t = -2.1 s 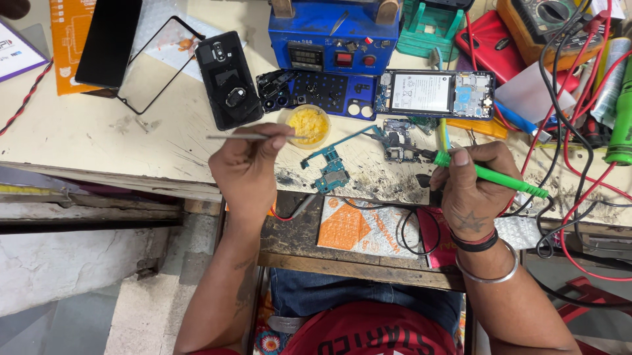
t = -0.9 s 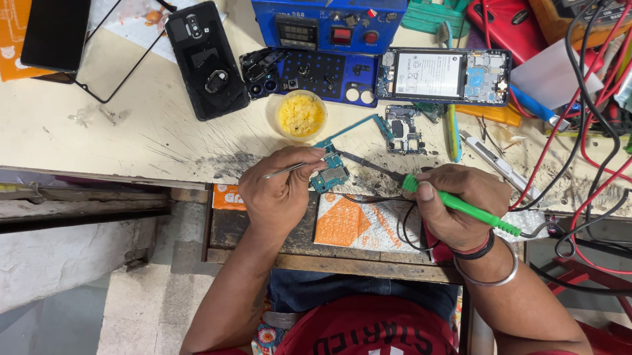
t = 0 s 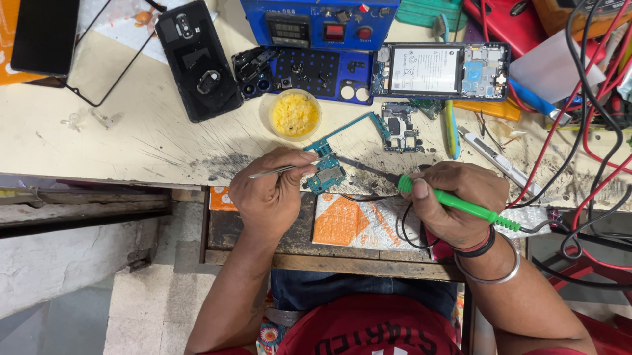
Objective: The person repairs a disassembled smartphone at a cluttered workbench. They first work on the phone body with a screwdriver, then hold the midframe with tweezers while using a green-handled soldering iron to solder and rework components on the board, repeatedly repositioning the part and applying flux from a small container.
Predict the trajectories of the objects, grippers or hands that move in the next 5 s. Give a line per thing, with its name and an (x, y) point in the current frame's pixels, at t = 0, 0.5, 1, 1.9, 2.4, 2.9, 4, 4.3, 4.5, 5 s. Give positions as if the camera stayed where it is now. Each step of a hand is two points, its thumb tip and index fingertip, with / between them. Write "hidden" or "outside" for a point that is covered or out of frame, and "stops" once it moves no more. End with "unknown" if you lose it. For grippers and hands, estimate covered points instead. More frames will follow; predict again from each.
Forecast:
green-handled soldering iron: (434, 194) (431, 196) (432, 194) (435, 187) (430, 185) (434, 190) (434, 182) (427, 182) (424, 181) (419, 184)
metal tweezers: (282, 169) (279, 171) (272, 172) (266, 179) (277, 184) (279, 189) (279, 183) stops
left hand: (310, 159)/(303, 156) (308, 158)/(302, 157) (304, 158)/(298, 157) (306, 169)/(296, 168) (316, 179)/(302, 173) (316, 179)/(303, 175) (318, 167)/(301, 161) stops
right hand: (416, 177)/(428, 184) (412, 177)/(423, 184) (412, 174)/(426, 181) (415, 171)/(425, 176) (410, 171)/(421, 174) (415, 172)/(428, 178) (415, 163)/(422, 158) (404, 164)/(409, 164) (403, 165)/(411, 162) (398, 170)/(408, 165)

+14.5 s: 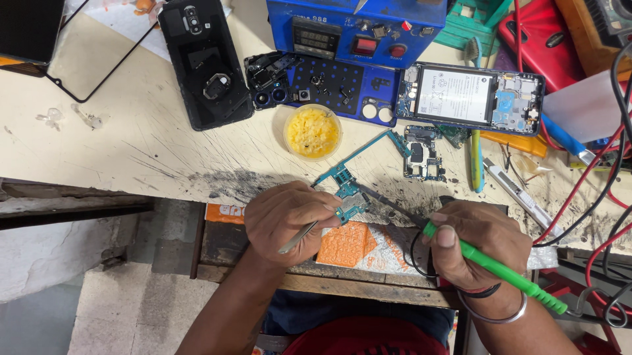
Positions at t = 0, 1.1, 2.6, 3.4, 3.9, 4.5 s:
right hand: (441, 222)/(451, 223) (431, 228)/(442, 226) (442, 223)/(450, 225) (435, 227)/(445, 225) (430, 230)/(441, 229) (439, 227)/(449, 226)

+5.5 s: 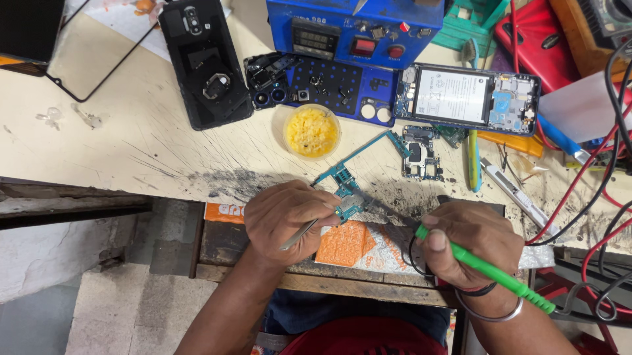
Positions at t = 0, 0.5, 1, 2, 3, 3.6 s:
green-handled soldering iron: (453, 250) (452, 252) (457, 250) (445, 245) (438, 245) (436, 247)
right hand: (432, 224)/(441, 226) (431, 228)/(439, 227) (436, 223)/(444, 223) (423, 219)/(432, 218) (415, 223)/(426, 220) (413, 225)/(423, 220)

